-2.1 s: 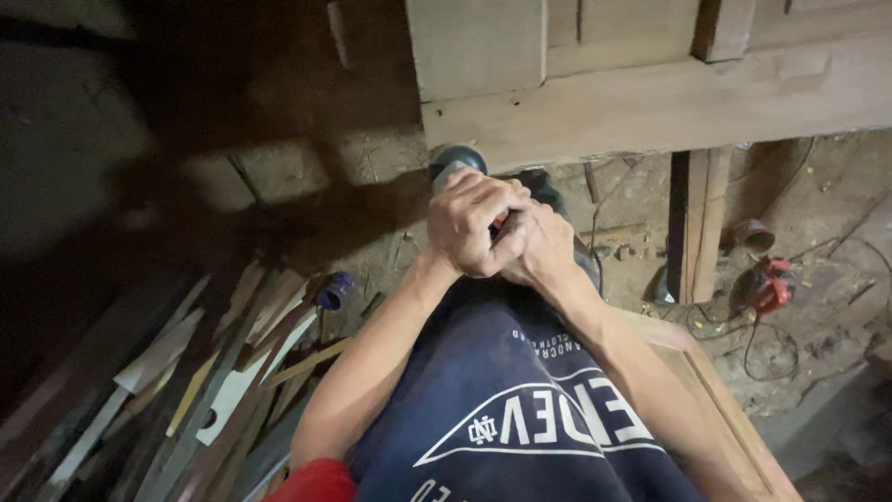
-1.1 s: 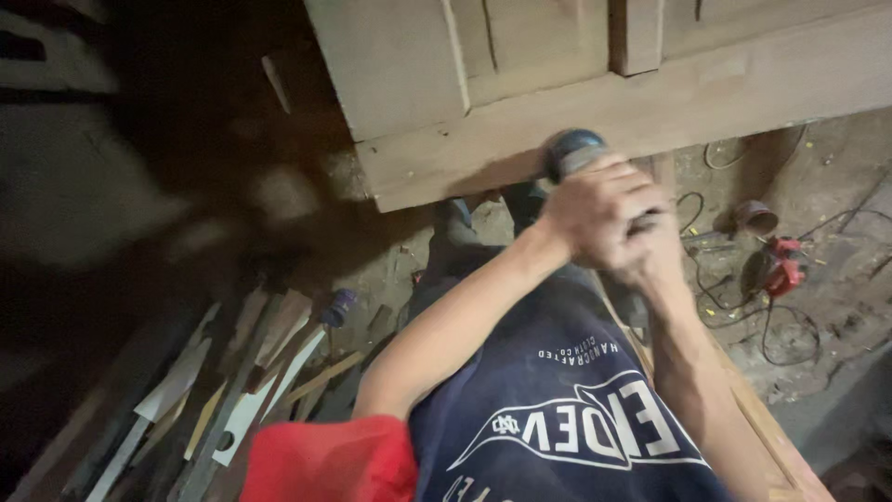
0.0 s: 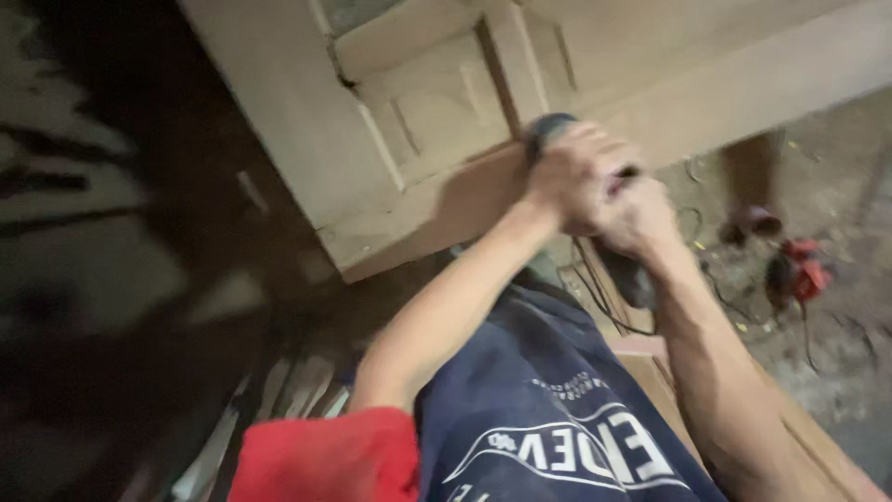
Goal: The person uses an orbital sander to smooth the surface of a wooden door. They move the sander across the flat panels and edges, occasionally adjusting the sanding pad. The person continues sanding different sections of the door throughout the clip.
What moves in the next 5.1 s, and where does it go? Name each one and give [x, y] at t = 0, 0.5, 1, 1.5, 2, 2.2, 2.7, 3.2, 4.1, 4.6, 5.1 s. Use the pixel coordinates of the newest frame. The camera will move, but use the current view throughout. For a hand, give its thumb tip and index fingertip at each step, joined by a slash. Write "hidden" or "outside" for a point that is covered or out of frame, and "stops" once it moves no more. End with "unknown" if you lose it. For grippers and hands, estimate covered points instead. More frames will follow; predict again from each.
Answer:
grey and red corded sander: [608, 209] [605, 210] [401, 261] [615, 228] [644, 215] [626, 205] [458, 245] [512, 247] [384, 285] [440, 315] [459, 292]
yellow-rimmed sanding pad: [552, 131] [559, 130] [368, 208] [582, 132] [626, 124] [606, 120] [425, 188] [461, 183] [405, 231] [377, 255] [406, 233]
left hand: [636, 190]/[637, 169] [650, 192]/[647, 172] [404, 245]/[408, 234] [641, 183]/[650, 170] [471, 185]/[467, 168] [468, 183]/[466, 165] [436, 232]/[436, 213] [524, 227]/[525, 217] [356, 256]/[370, 251] [424, 283]/[430, 278] [454, 265]/[459, 259]
right hand: [598, 187]/[612, 194] [598, 201]/[602, 186] [400, 267]/[420, 254] [607, 188]/[618, 187] [597, 201]/[620, 186] [590, 193]/[614, 170] [442, 241]/[469, 223] [500, 241]/[524, 238] [380, 270]/[400, 254] [428, 297]/[439, 278] [453, 257]/[469, 257]

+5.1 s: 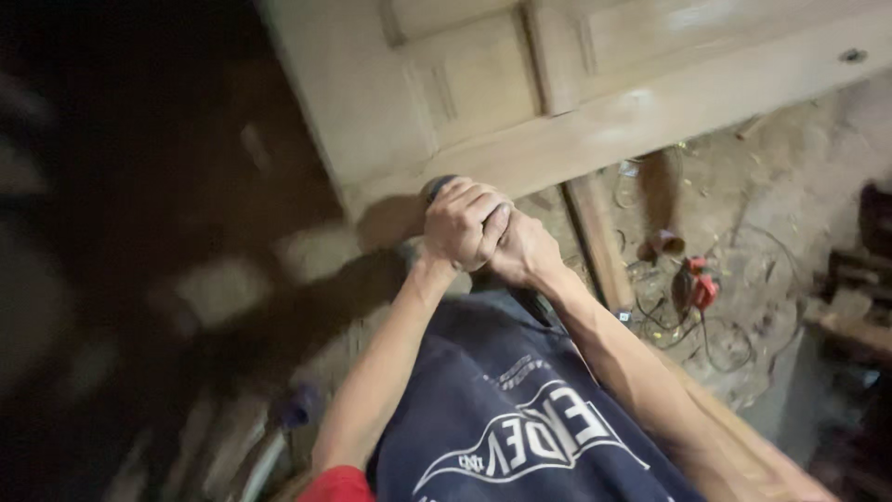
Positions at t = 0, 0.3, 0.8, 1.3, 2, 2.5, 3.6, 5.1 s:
grey and red corded sander: [495, 248] [664, 179] [711, 138] [674, 172] [675, 204] [656, 179] [721, 258] [629, 471]
yellow-rimmed sanding pad: [442, 190] [638, 113] [703, 67] [666, 110] [665, 140] [642, 114] [764, 194] [658, 480]
left hand: [504, 210]/[504, 208] [562, 143]/[552, 113] [555, 141]/[541, 108] [528, 153]/[522, 118] [540, 153]/[530, 116] [531, 150]/[523, 116] [587, 193]/[583, 174] [630, 459]/[622, 449]
right hand: [485, 216]/[492, 222] [634, 174]/[649, 165] [692, 129]/[700, 124] [647, 173]/[654, 160] [658, 201]/[673, 182] [634, 184]/[653, 156] [763, 233]/[722, 220] outside/[614, 475]

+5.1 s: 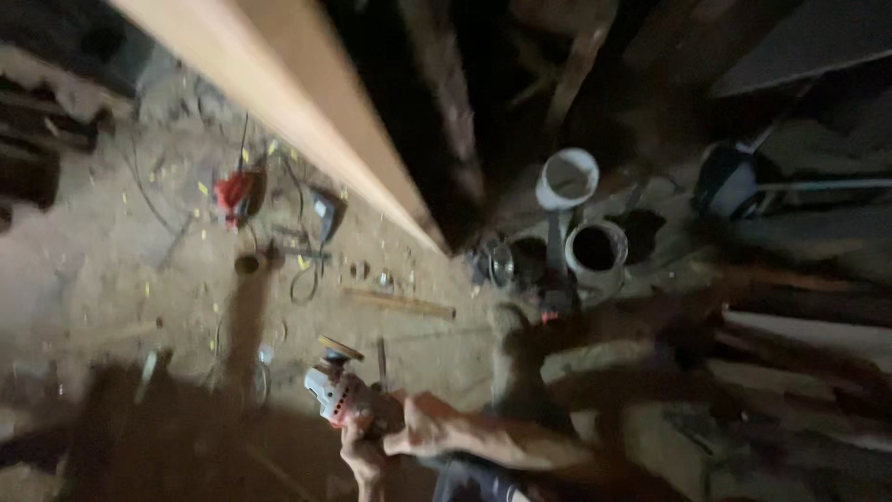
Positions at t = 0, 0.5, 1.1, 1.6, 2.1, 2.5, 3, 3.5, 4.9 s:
grey and red corded sander: [365, 413] [382, 362] [439, 423] [456, 385] [465, 390] [421, 407] [299, 493] outside outside
yellow-rimmed sanding pad: [340, 349] [367, 286] [408, 369] [440, 354] [451, 359] [398, 372] [231, 474] outside outside
black sanding pad with maroon disc: hidden hidden hidden [468, 251] [455, 268] [412, 308] [382, 360] [179, 462] outside
left hand: [359, 415]/[366, 387] [387, 340]/[337, 322] [425, 401]/[396, 402] [453, 373]/[435, 380] [462, 379]/[446, 383] [415, 396]/[390, 405] [279, 490]/outside outside outside
right hand: [396, 453]/[383, 426] [409, 365]/[414, 351] [489, 359]/[496, 351] [480, 279]/[477, 260] [455, 258]/[454, 265] [415, 292]/[404, 305] [376, 339]/[380, 362] [173, 462]/[175, 459] outside

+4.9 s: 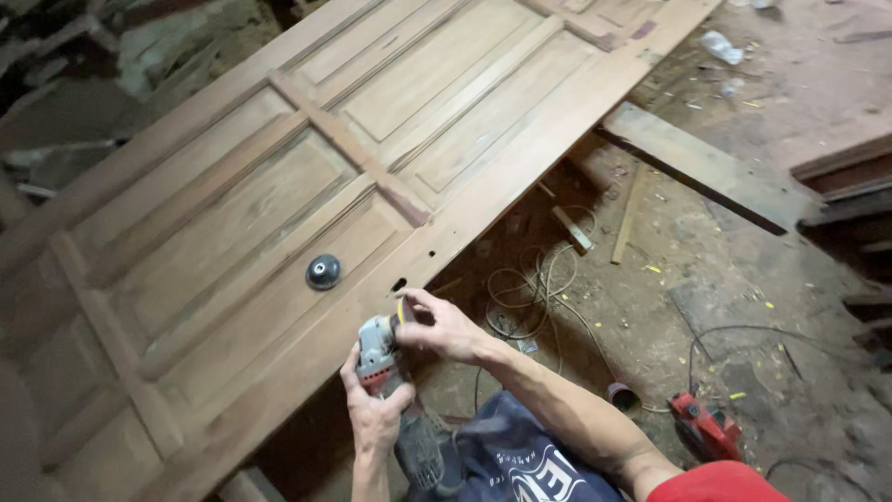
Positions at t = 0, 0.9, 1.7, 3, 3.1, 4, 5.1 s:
grey and red corded sander: [396, 400] [398, 397] [389, 387] [336, 473] [329, 479] [376, 417] [380, 402]
black sanding pad with maroon disc: [323, 272] [323, 272] [323, 272] [318, 274] [316, 274] [393, 335] [401, 321]
left hand: [411, 387]/[359, 346] [410, 382]/[364, 344] [400, 374]/[360, 332] [334, 458]/[282, 442] [328, 463]/[272, 450] [387, 400]/[337, 364] [394, 390]/[338, 357]
right hand: [398, 332]/[393, 297] [427, 371]/[411, 339] [435, 358]/[427, 330] [315, 293]/[314, 260] [297, 290]/[311, 273] [395, 311]/[390, 307] [412, 317]/[407, 323]

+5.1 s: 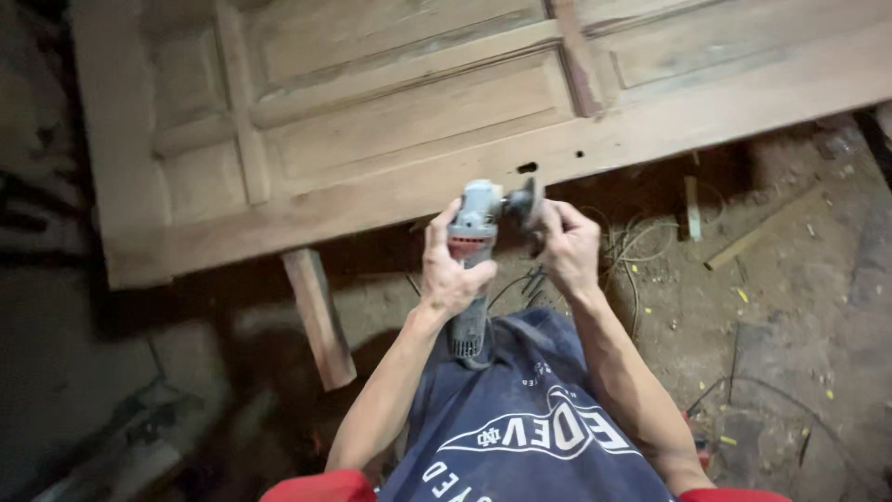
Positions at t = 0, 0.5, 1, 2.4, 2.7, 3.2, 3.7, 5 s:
grey and red corded sander: [471, 268] [468, 282] [466, 285] [472, 272] [460, 268] [470, 269] [478, 269] [527, 215]
black sanding pad with maroon disc: [528, 204] [519, 216] [517, 216] [486, 216] [462, 220] [477, 219] [491, 210] [478, 170]
left hand: [488, 265]/[454, 203] [487, 276]/[453, 213] [485, 277]/[450, 218] [489, 269]/[450, 206] [479, 266]/[437, 209] [489, 265]/[450, 201] [496, 266]/[463, 208] [560, 292]/[505, 239]
right hand: [545, 207]/[533, 209] [538, 214]/[532, 198] [529, 217]/[520, 206] [572, 192]/[548, 197] [556, 200]/[522, 216] [558, 208]/[543, 186] [503, 268]/[490, 240] [530, 202]/[519, 200]

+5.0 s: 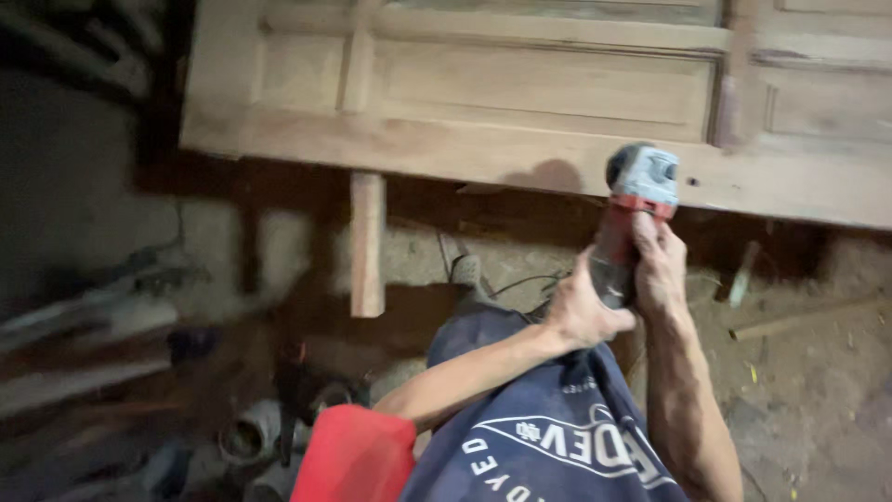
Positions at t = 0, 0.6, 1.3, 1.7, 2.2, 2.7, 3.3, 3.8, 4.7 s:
grey and red corded sander: [630, 227] [516, 212] [730, 218] [766, 212] [732, 210] [725, 215] [711, 227] [740, 228] [336, 168]
black sanding pad with maroon disc: [627, 167] [482, 158] [705, 157] [750, 151] [706, 150] [702, 155] [704, 152] [706, 151] hidden
left hand: [633, 316]/[593, 242] [566, 262]/[527, 232] [591, 148]/[585, 125] [592, 141]/[590, 125] [586, 137]/[586, 124] [586, 139]/[585, 125] [744, 172]/[737, 175] [793, 177]/[776, 185] [327, 109]/[339, 116]
right hand: [644, 217]/[626, 209] [482, 206]/[501, 194] [699, 205]/[721, 197] [736, 196]/[761, 190] [701, 200]/[729, 194] [693, 203]/[722, 191] [698, 194]/[696, 186] [723, 203]/[733, 195] [333, 147]/[351, 130]

